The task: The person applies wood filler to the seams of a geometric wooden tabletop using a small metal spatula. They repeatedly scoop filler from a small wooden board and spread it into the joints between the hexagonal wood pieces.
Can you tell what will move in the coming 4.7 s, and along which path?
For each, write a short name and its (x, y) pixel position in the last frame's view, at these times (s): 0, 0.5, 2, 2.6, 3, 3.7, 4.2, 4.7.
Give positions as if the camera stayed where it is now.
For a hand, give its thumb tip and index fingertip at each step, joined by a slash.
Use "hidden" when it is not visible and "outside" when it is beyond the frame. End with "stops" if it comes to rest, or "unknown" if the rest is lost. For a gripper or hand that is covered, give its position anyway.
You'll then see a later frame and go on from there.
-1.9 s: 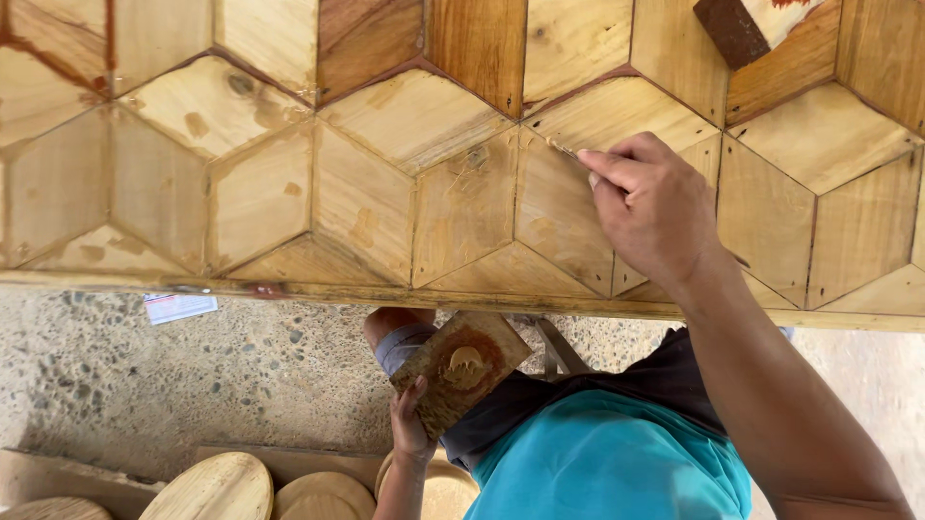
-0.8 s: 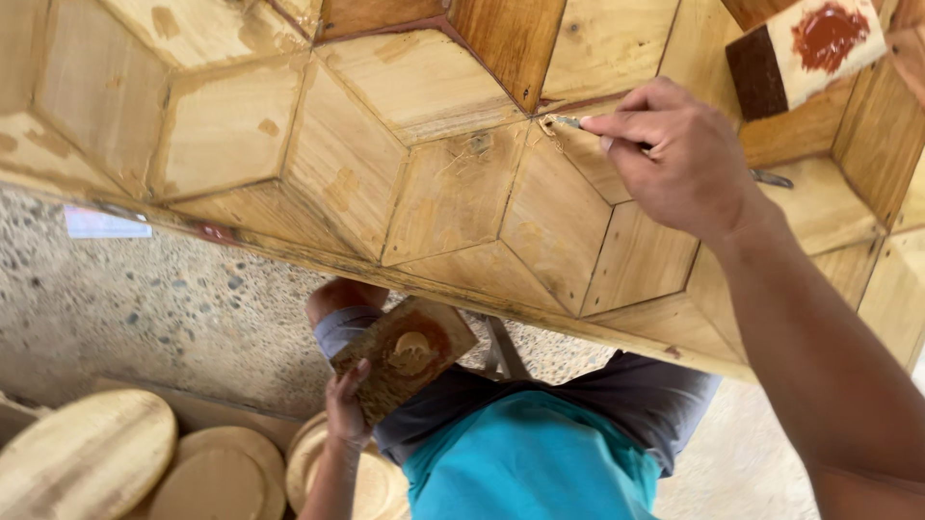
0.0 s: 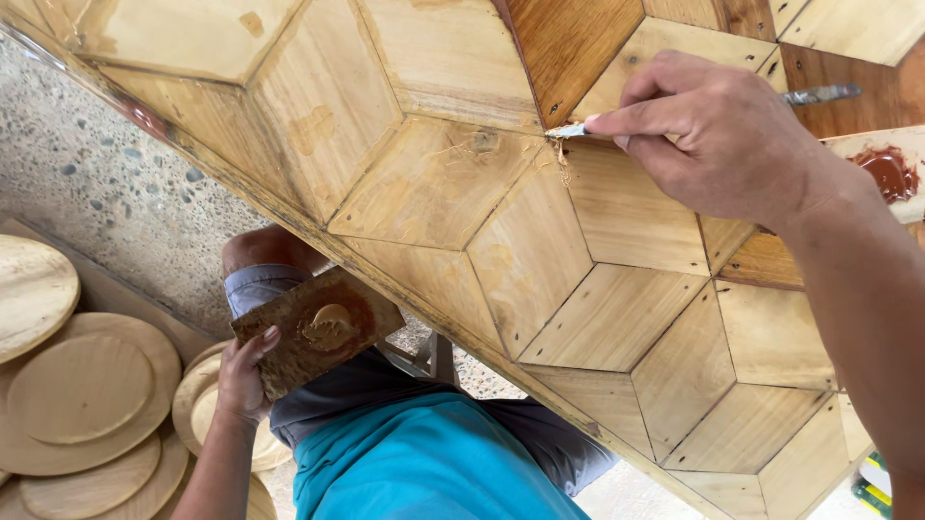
small metal spatula: (577, 130) (584, 185) (588, 210) (600, 224) (607, 259) (612, 261) (588, 236) (592, 266)
right hand: (629, 140)/(598, 130) (644, 185)/(608, 188) (601, 242)/(593, 212) (657, 219)/(623, 226) (670, 263)/(635, 264) (656, 258)/(624, 259) (636, 234)/(609, 233) (624, 291)/(612, 271)

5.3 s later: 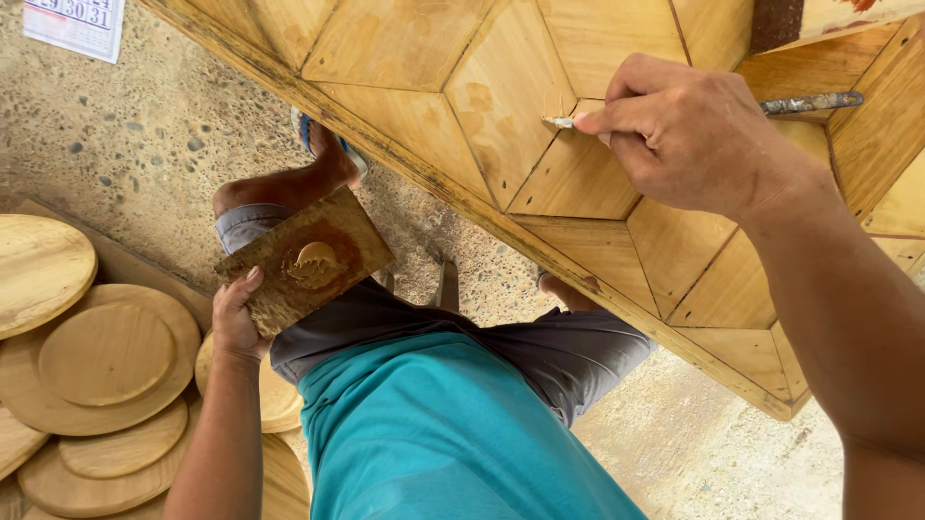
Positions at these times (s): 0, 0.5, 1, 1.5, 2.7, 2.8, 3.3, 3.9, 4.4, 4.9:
small metal spatula: (567, 123) (573, 137) (609, 239) (476, 328) (560, 201) (550, 187) (545, 184) (542, 182) (559, 167) (580, 138)
small wooden board with tan filler: (306, 263) (305, 262) (321, 253) (320, 294) (335, 282) (339, 279) stops
left hand: (258, 255)/(275, 244) (257, 255)/(274, 242) (274, 245)/(285, 233) (250, 326)/(266, 314) (285, 281)/(287, 272) (290, 278)/(294, 270) (285, 278)/(293, 270) (289, 277)/(293, 272) (287, 273)/(302, 266) (290, 272)/(302, 261)
right hand: (617, 130)/(589, 129) (621, 134)/(592, 132) (616, 268)/(611, 232) (487, 352)/(487, 313) (608, 210)/(575, 204) (605, 194)/(568, 191) (602, 176)/(557, 177) (599, 175)/(563, 184) (615, 155)/(582, 163) (635, 128)/(601, 138)

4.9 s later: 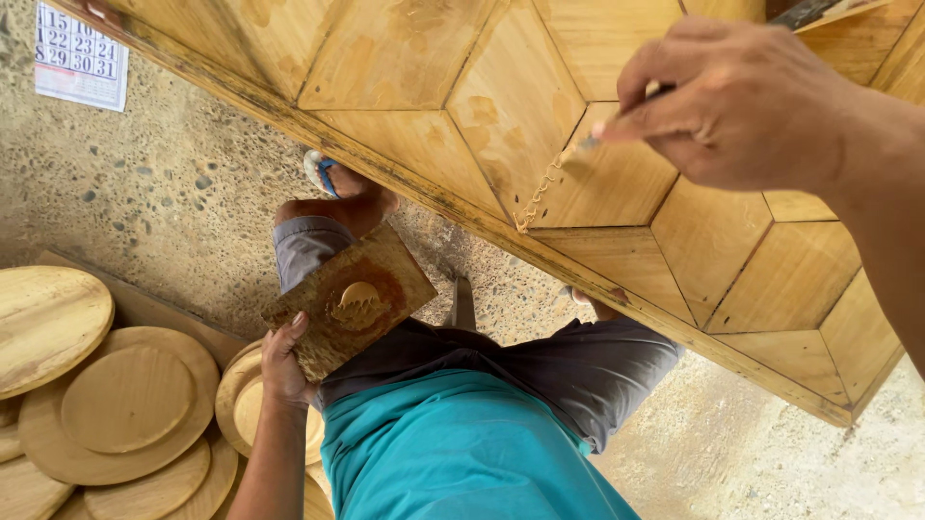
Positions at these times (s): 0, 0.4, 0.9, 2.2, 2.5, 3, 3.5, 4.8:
small metal spatula: (588, 143) (600, 161) (574, 177) (618, 150) (546, 251) (592, 189) (612, 114) (623, 104)
right hand: (645, 128)/(610, 141) (631, 188)/(614, 174) (612, 214)/(591, 198) (641, 180)/(626, 167) (586, 275)/(565, 260) (614, 201)/(597, 185) (641, 149)/(624, 129) (660, 142)/(630, 129)

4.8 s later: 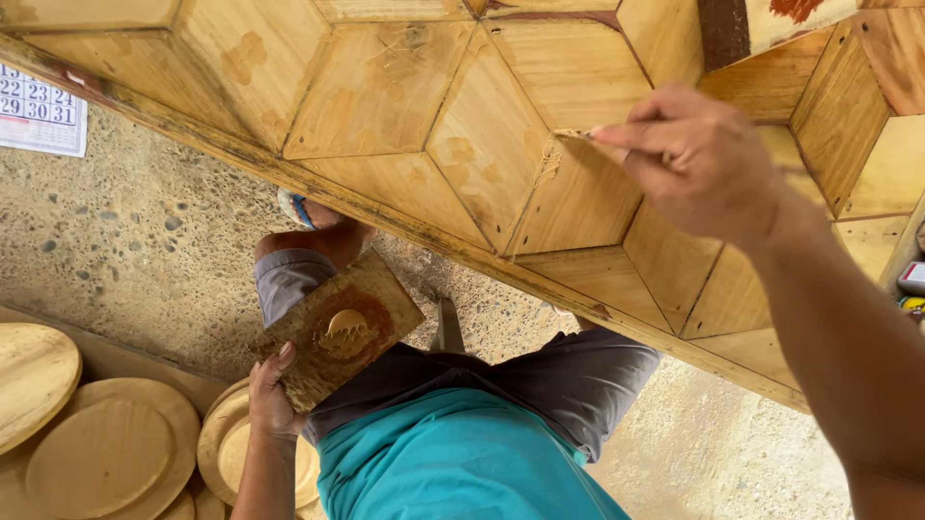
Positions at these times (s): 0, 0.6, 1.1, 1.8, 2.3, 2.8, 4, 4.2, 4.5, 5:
small metal spatula: (584, 134) (554, 190) (566, 165) (568, 187) (582, 145) (582, 204) (529, 243) (528, 234) (526, 241) (561, 247)
right hand: (620, 166)/(592, 156) (592, 203)/(575, 198) (599, 185)/(582, 170) (603, 208)/(584, 204) (615, 163)/(594, 149) (617, 219)/(594, 206) (561, 260)/(542, 245) (556, 254)/(541, 236) (558, 260)/(539, 245) (588, 274)/(575, 253)

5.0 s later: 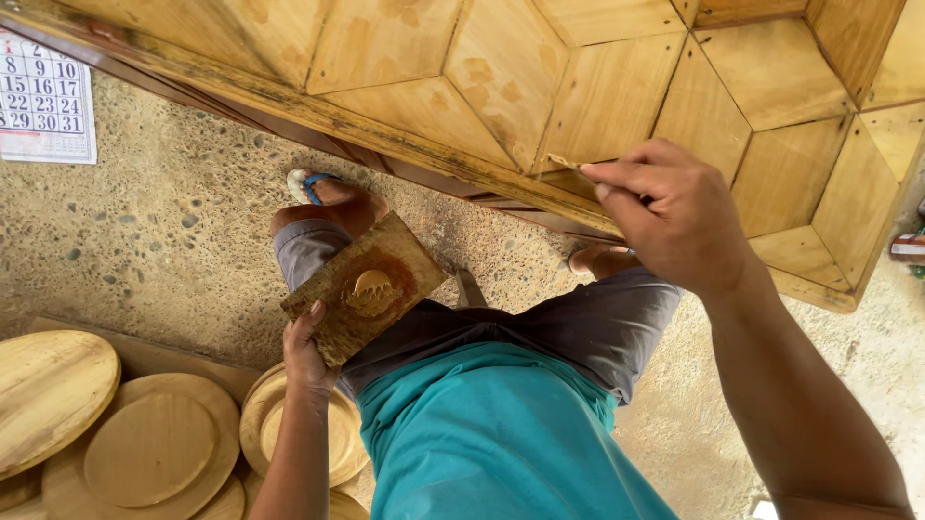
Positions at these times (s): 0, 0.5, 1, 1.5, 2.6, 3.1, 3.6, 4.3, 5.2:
small metal spatula: (575, 166) (561, 167) (547, 172) (579, 254) outside outside outside outside outside
left hand: (320, 297)/(330, 286) (319, 294)/(331, 282) (318, 297)/(329, 289) (315, 294)/(324, 280) (315, 280)/(326, 268) stops
right hand: (605, 189)/(591, 170) (592, 189)/(572, 173) (586, 194)/(562, 177) (607, 275)/(585, 252) outside outside outside outside (570, 11)/outside

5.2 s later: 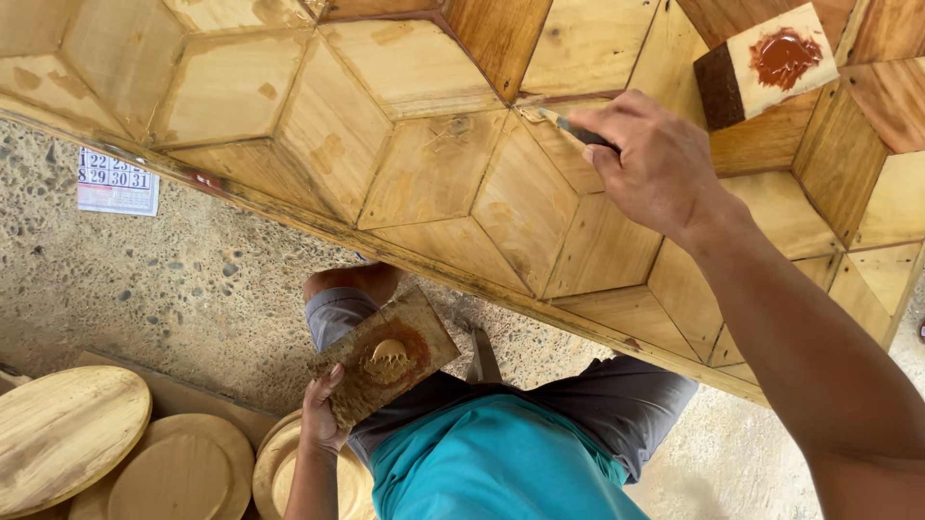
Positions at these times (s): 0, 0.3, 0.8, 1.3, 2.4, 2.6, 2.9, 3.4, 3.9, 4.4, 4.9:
small metal spatula: (577, 131) (562, 130) (550, 123) (554, 124) (560, 134) (579, 132) (615, 155) (642, 357) (636, 437) (679, 491) outside
small wooden board with tan filler: (383, 357) (383, 357) (384, 358) (383, 357) (383, 357) (383, 357) (381, 356) (329, 408) (483, 419) (612, 419) (734, 420)
left hand: (342, 353)/(358, 343) (343, 353)/(356, 345) (344, 353)/(353, 347) (343, 351)/(355, 344) (343, 350)/(351, 345) (341, 350)/(352, 344) (338, 353)/(355, 340) (247, 436)/(273, 406) (406, 441)/(430, 400) (540, 376)/(557, 350) (537, 352)/(559, 351)
right hand: (586, 151)/(571, 125) (583, 150)/(567, 137) (584, 146)/(567, 140) (578, 135)/(561, 126) (588, 138)/(567, 137) (598, 138)/(576, 136) (630, 176)/(619, 151) (652, 381)/(650, 347) (594, 440)/(581, 393) unknown

